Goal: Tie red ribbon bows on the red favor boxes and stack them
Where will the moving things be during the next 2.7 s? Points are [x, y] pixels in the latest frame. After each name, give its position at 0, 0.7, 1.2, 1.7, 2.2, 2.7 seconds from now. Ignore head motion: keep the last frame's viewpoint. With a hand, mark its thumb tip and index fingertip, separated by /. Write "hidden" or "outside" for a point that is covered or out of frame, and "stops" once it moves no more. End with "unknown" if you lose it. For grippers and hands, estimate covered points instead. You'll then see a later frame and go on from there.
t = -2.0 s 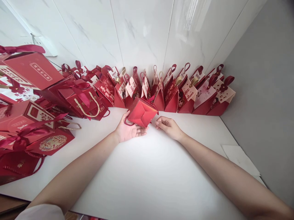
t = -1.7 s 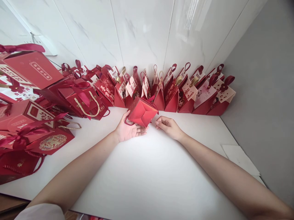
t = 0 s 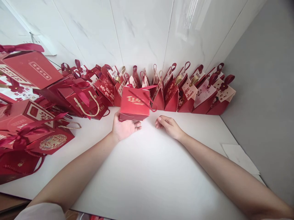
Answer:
red favor box with ribbon bow and cord handles: [135, 103] [142, 109] [154, 127] [156, 140] [148, 133] [150, 133]
left hand: [123, 110]/[139, 114] [146, 126]/[133, 109] [116, 112]/[131, 121] [140, 153]/[147, 116] [134, 117]/[140, 118] [149, 137]/[144, 107]
right hand: [158, 118]/[156, 125] [161, 115]/[158, 114] [161, 115]/[162, 114] [162, 114]/[162, 116] stops

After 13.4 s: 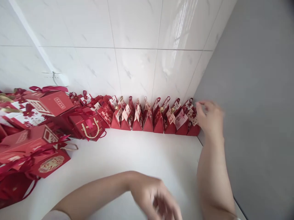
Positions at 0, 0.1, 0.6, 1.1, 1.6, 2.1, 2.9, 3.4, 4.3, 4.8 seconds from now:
triangular red favor box with cartoon bride and groom: [194, 122] [194, 122] [204, 122] [142, 153] [140, 139] stops
right hand: [199, 106]/[196, 105] [198, 109]/[196, 109] [214, 117]/[214, 108] [158, 134]/[158, 135] [150, 133]/[149, 130] [151, 142]/[148, 134] stops

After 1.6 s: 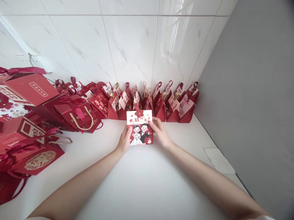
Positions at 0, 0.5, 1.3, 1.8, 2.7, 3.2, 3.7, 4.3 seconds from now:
right hand: [150, 121]/[149, 118] [152, 130]/[148, 122] [152, 130]/[147, 123] [152, 130]/[148, 124] [152, 131]/[148, 124] [152, 131]/[148, 124] [152, 131]/[148, 124] [150, 138]/[149, 122]

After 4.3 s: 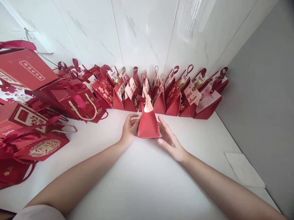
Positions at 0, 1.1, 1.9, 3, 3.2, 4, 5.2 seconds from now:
triangular red favor box with cartoon bride and groom: [148, 121] [148, 123] [150, 123] [151, 123] [151, 123] [151, 140] [153, 125]
left hand: [138, 117]/[139, 116] [146, 127]/[141, 111] [136, 117]/[144, 114] [136, 116]/[147, 115] [138, 118]/[145, 117] [151, 129]/[151, 129] [140, 119]/[146, 118]
right hand: [161, 135]/[160, 116] [157, 137]/[162, 143] [157, 131]/[155, 129] [157, 131]/[154, 128] [161, 128]/[157, 129] [158, 144]/[157, 131] [161, 133]/[168, 119]

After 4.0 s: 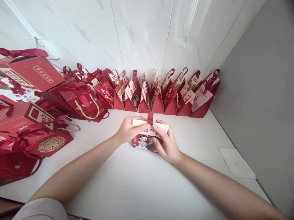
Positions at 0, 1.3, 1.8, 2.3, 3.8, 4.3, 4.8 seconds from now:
triangular red favor box with cartoon bride and groom: [148, 135] [151, 122] [150, 128] [150, 121] [153, 125] [154, 125] [157, 126]
white paper tissue: [237, 163] [237, 163] [237, 163] [237, 163] [211, 110] [195, 148] [152, 128]
left hand: [149, 125]/[149, 125] [139, 117]/[145, 117] [143, 118]/[149, 118] [131, 111]/[140, 113] [137, 113]/[140, 117] [142, 121]/[145, 118] [146, 126]/[146, 120]
right hand: [155, 139]/[154, 125] [158, 129]/[165, 116] [151, 139]/[159, 121] [162, 136]/[161, 120] [212, 119]/[208, 114] [205, 145]/[201, 151] [158, 134]/[149, 133]

